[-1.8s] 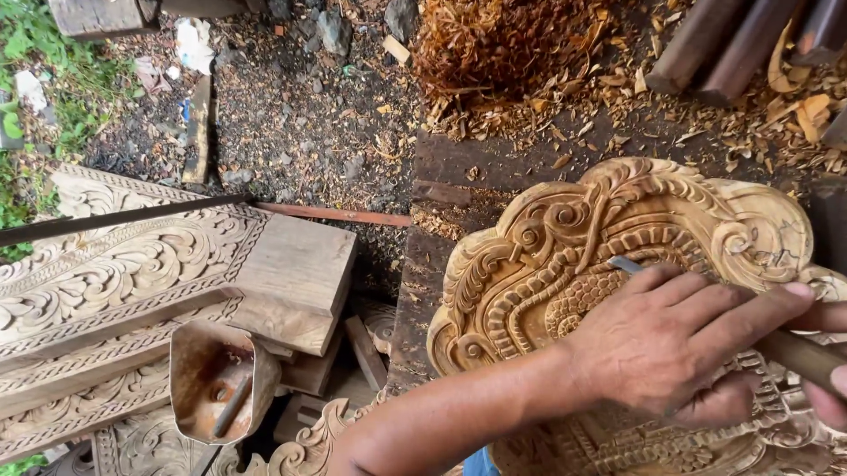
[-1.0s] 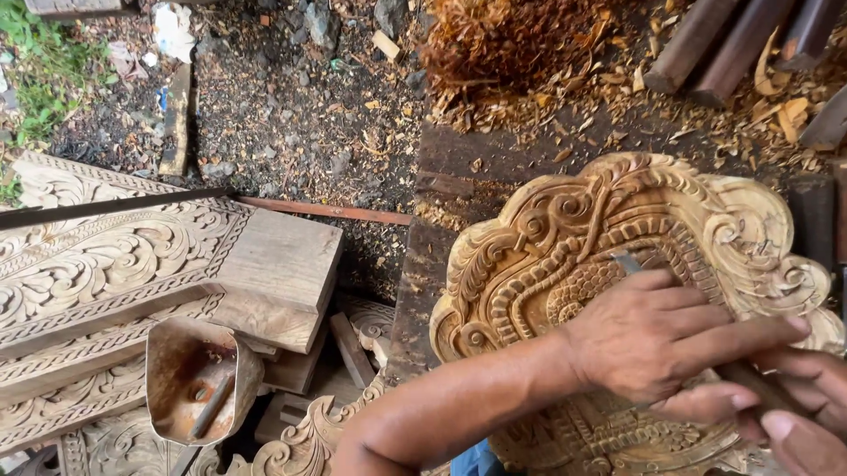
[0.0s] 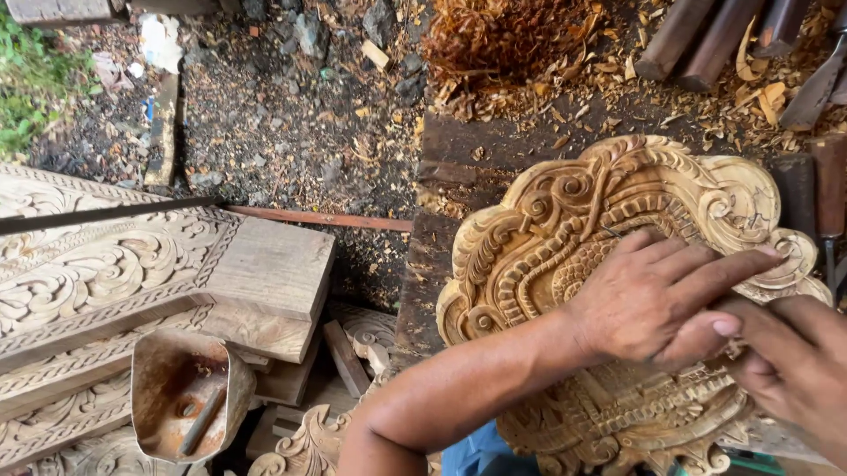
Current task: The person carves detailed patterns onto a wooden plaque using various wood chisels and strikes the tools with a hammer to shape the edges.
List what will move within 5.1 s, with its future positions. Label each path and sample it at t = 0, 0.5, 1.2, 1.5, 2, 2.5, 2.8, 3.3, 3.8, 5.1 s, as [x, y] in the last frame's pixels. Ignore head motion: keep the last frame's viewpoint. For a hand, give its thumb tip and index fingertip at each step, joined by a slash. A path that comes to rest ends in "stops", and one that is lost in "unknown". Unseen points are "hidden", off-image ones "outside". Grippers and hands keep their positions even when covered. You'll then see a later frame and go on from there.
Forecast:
narrow chisel with olive-brown wooden handle: [732, 331] [790, 323] [707, 110] [676, 105] [612, 91] [694, 117] [698, 119] [690, 125] [694, 125] [742, 180]
left hand: [726, 328]/[745, 258] [749, 357]/[766, 305] [477, 281]/[443, 227] [477, 281]/[449, 230] [477, 277]/[450, 223] [473, 282]/[454, 231] [472, 284]/[452, 231] [467, 287]/[452, 231] [465, 286]/[451, 232] [460, 289]/[449, 237]
right hand: [765, 353]/[734, 307] [796, 322]/[773, 289] [794, 48]/[734, 76] [737, 40]/[690, 72] [624, 74]/[587, 85] [769, 52]/[714, 62] [768, 66]/[744, 42] [773, 68]/[747, 37] [767, 81]/[768, 32] [841, 186]/[741, 164]

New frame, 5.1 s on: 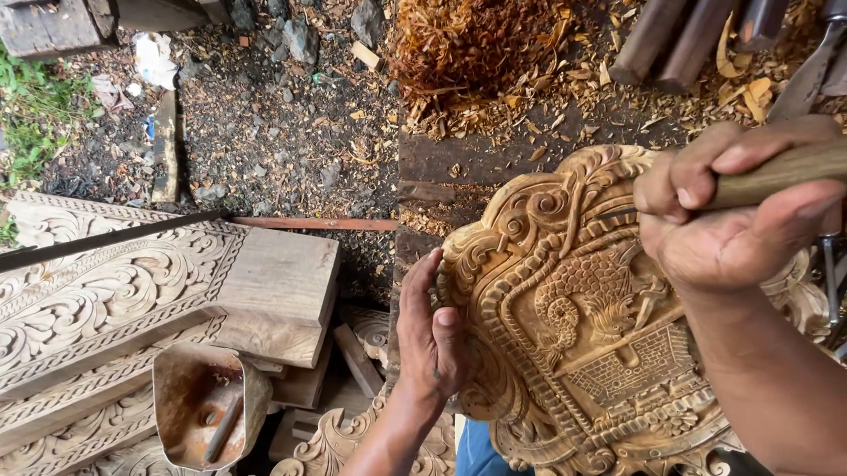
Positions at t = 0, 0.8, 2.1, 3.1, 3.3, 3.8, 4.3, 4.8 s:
narrow chisel with olive-brown wooden handle: [721, 193] [710, 199] [773, 445] [728, 383] [702, 371] [666, 273] [690, 243] [707, 305]
left hand: [441, 311]/[431, 254] [445, 311]/[433, 255] [437, 313]/[433, 256] [514, 307]/[515, 286] [684, 412]/[690, 364] [656, 319]/[639, 265] [680, 319]/[661, 259] [697, 375]/[691, 310]
right hand: [823, 203]/[721, 174] [812, 224]/[743, 157] [727, 454]/[765, 401] [767, 398]/[759, 363] [734, 375]/[734, 346] [681, 285]/[663, 247] [763, 252]/[746, 220] [788, 305]/[761, 273]

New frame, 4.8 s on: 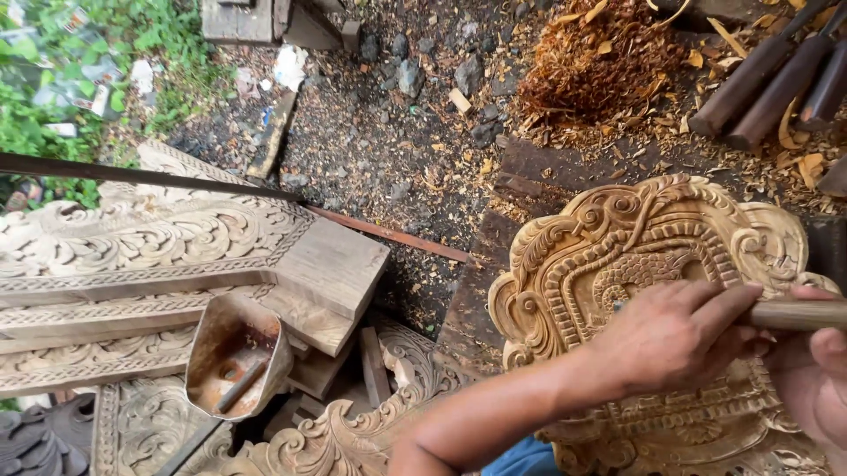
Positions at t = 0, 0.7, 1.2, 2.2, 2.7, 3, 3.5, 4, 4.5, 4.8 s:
carved wooden plaque: [656, 328] [675, 316] [672, 330] [670, 326] [666, 326] stops
narrow chisel with olive-brown wooden handle: [754, 315] [693, 149] [650, 120] [638, 115] [632, 113] [623, 126] [661, 115] [658, 117] [640, 119] [641, 118]
left hand: [745, 346]/[745, 297] [526, 270]/[518, 230] [514, 299]/[502, 257] [516, 299]/[506, 264] stops
right hand: [827, 337]/[803, 311] [727, 104]/[723, 97] [669, 84]/[719, 56] [646, 96]/[688, 66] [639, 97]/[679, 62] [639, 98]/[673, 57] [687, 92]/[717, 58] [685, 98]/[722, 60] [657, 92]/[693, 60] [656, 94]/[694, 58]

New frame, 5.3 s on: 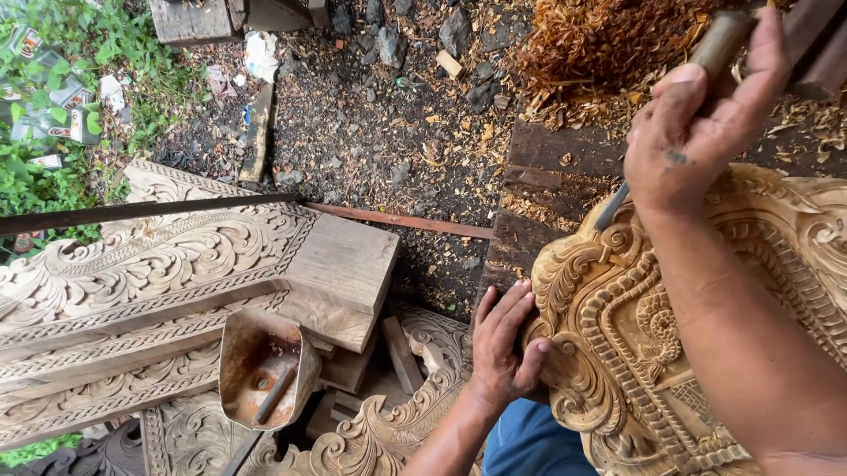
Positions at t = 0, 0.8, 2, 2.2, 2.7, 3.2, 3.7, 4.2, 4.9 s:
carved wooden plaque: [717, 336] [717, 335] [717, 365] stops
narrow chisel with olive-brown wooden handle: [675, 114] [734, 117] outside [819, 172] outside [820, 231] [822, 231] [801, 227] [827, 259]
left hand: [547, 338]/[531, 295] [550, 337]/[531, 295] [652, 280]/[657, 264] [600, 304]/[606, 290] [816, 252]/outside outside/[827, 197] outside/[819, 203] [828, 247]/[792, 199] outside/[835, 226]
right hand: [700, 72]/[759, 27] [748, 57]/[755, 26] outside outside outside outside/[839, 214] outside/[826, 226] outside/[801, 212] outside/[831, 225]

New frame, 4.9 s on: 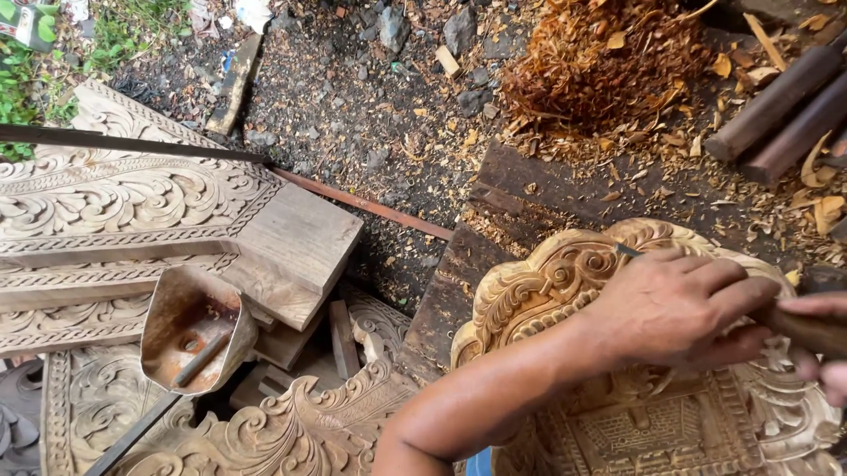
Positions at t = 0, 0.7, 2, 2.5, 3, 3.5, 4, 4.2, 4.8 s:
carved wooden plaque: [633, 389] [633, 389] [633, 389] [640, 395] [635, 399] [652, 386] [686, 394] [679, 398] [679, 398]
narrow chisel with olive-brown wooden handle: [761, 312] [737, 251] [766, 272] [610, 163] [613, 141] [662, 346] [629, 345] [626, 342] [619, 334]
left hand: [768, 345]/[769, 281] [768, 274]/[725, 224] [790, 299]/[781, 237] [503, 291]/[505, 268] [501, 291]/[499, 268] [589, 331]/[599, 285] [607, 360]/[648, 301] [610, 364]/[644, 295] [613, 351]/[630, 278]
right hand: [795, 325]/[775, 283] [790, 263]/[753, 238] [787, 231]/[758, 203] [618, 141]/[579, 144] [609, 154]/[591, 133] [643, 385]/[664, 360] [578, 388]/[598, 366] [579, 381]/[597, 356] [579, 356]/[593, 335]

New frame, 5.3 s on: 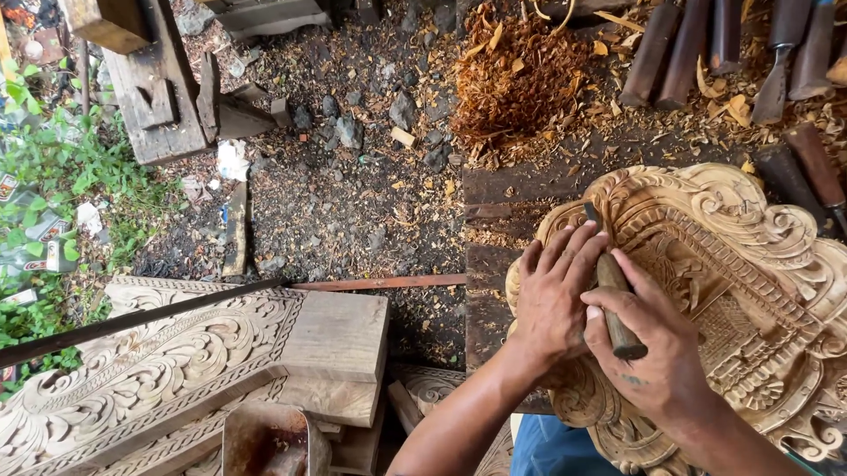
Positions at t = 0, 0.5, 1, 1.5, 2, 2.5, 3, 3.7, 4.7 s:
carved wooden plaque: [688, 315] [688, 315] [688, 314] [683, 326] [675, 327] [676, 321] [674, 307] [683, 323] [683, 323]
narrow chisel with olive-brown wooden handle: [609, 272] [606, 254] [761, 192] [672, 149] [651, 141] [718, 161] [725, 196] [731, 226] [697, 188]
left hand: [616, 301]/[597, 233] [609, 278]/[592, 219] [554, 313]/[527, 273] [554, 306]/[513, 266] [553, 304]/[513, 263] [554, 303]/[513, 264] [544, 295]/[502, 259] [728, 244]/[720, 213] [726, 200]/[678, 176]
right hand: [586, 318]/[588, 291] [583, 292]/[581, 269] [799, 231]/[802, 192] [724, 133]/[678, 114] [683, 153]/[647, 127] [776, 157]/[730, 113] unknown

